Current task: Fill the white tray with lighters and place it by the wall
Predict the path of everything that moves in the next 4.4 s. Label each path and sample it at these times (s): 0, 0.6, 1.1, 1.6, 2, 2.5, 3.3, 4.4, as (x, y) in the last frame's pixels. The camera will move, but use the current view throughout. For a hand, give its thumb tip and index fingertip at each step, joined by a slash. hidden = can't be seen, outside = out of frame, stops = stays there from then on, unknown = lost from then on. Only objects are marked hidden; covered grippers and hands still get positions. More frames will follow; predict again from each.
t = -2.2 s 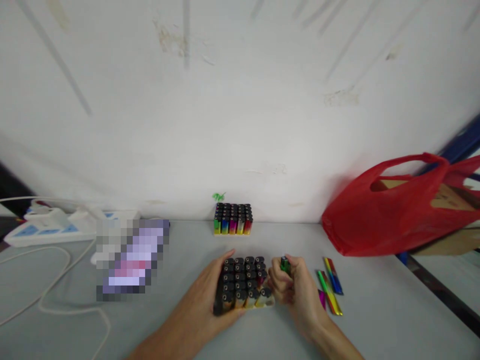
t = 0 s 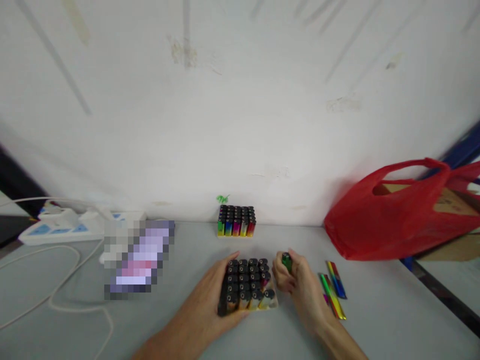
green and gold lighter: (287, 262) (285, 262) (265, 281) hidden hidden hidden hidden hidden
pink and gold lighter: (328, 301) (328, 301) (328, 301) (328, 301) (305, 312) (285, 257) hidden (283, 266)
right hand: (285, 246)/(288, 278) (286, 246)/(279, 267) (263, 279)/(257, 277) (298, 261)/(302, 276) (307, 314)/(312, 325) (279, 243)/(276, 259) (281, 243)/(275, 254) (278, 248)/(285, 278)

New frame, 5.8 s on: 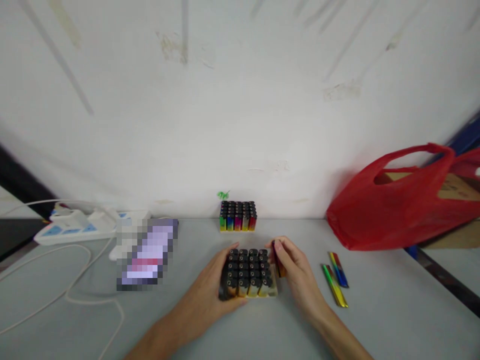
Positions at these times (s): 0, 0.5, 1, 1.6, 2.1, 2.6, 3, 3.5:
pink and gold lighter: (279, 260) (272, 264) (273, 271) stops
blue rainbow lighter: (338, 269) (338, 269) (338, 269) (330, 249) (302, 236) (292, 260) (290, 256) (293, 255)
right hand: (274, 241)/(269, 253) (270, 249)/(266, 250) (297, 236)/(295, 238) (321, 235)/(332, 246) (299, 240)/(299, 236) (287, 243)/(297, 275) (290, 236)/(286, 266) (291, 238)/(296, 270)

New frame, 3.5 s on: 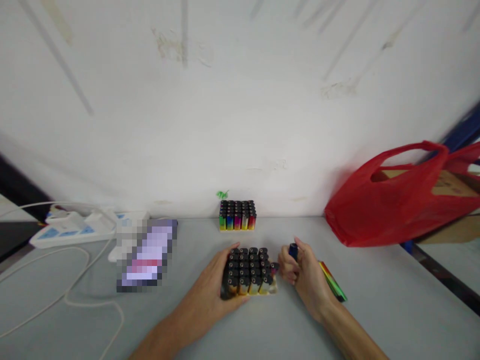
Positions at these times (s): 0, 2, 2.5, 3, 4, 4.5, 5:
blue rainbow lighter: (293, 253) (294, 255) (288, 259) (285, 262) (279, 269) (280, 270) (277, 275)
right hand: (291, 236)/(297, 267) (287, 241)/(293, 266) (284, 240)/(285, 272) unknown

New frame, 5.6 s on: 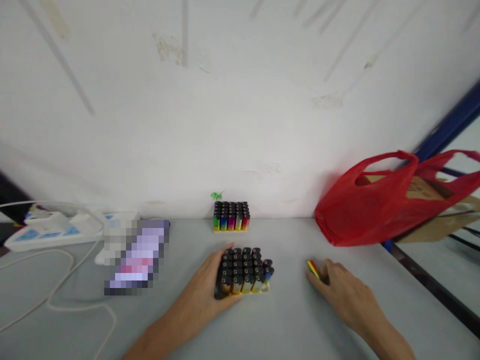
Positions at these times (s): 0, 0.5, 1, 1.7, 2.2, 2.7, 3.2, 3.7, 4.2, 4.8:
green and gold lighter: (315, 271) (304, 268) (298, 263) (286, 247) (280, 256) stops
right hand: (312, 269)/(324, 281) (297, 270)/(297, 274) (287, 240)/(292, 254) (282, 233)/(289, 261) (275, 240)/(284, 267) (275, 240)/(280, 266) (275, 240)/(280, 266) (275, 243)/(280, 266) (278, 243)/(282, 265) (276, 239)/(268, 244)

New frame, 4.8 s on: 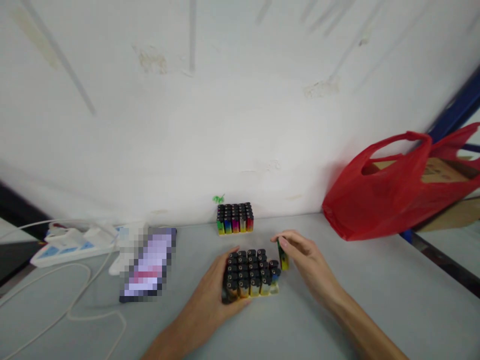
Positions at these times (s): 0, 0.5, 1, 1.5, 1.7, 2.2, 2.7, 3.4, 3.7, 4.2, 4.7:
white tray of lighters: (251, 274) (250, 274) (252, 273) (253, 273) (253, 274) (253, 273) (252, 269) (277, 259) (288, 226) (274, 216) (271, 218)
green and gold lighter: (283, 255) (275, 283) (274, 284) (275, 284) (275, 284) (276, 281) (275, 271) (298, 266) (304, 234) (289, 217) (285, 219)
left hand: (246, 297)/(241, 250) (248, 296)/(242, 251) (248, 297)/(242, 250) (243, 300)/(236, 244) (241, 303)/(235, 244) (241, 300)/(232, 239) (242, 295)/(228, 236) (243, 296)/(236, 243) (242, 292)/(238, 247) (242, 290)/(239, 248) (230, 273)/(231, 246)
right hand: (280, 239)/(273, 244) (278, 290)/(270, 277) (274, 286)/(277, 279) (278, 253)/(270, 252) (274, 284)/(263, 244) (263, 303)/(255, 249) (265, 302)/(259, 242) (280, 284)/(274, 239) (287, 245)/(289, 218) (278, 228)/(285, 208) (282, 230)/(290, 214)

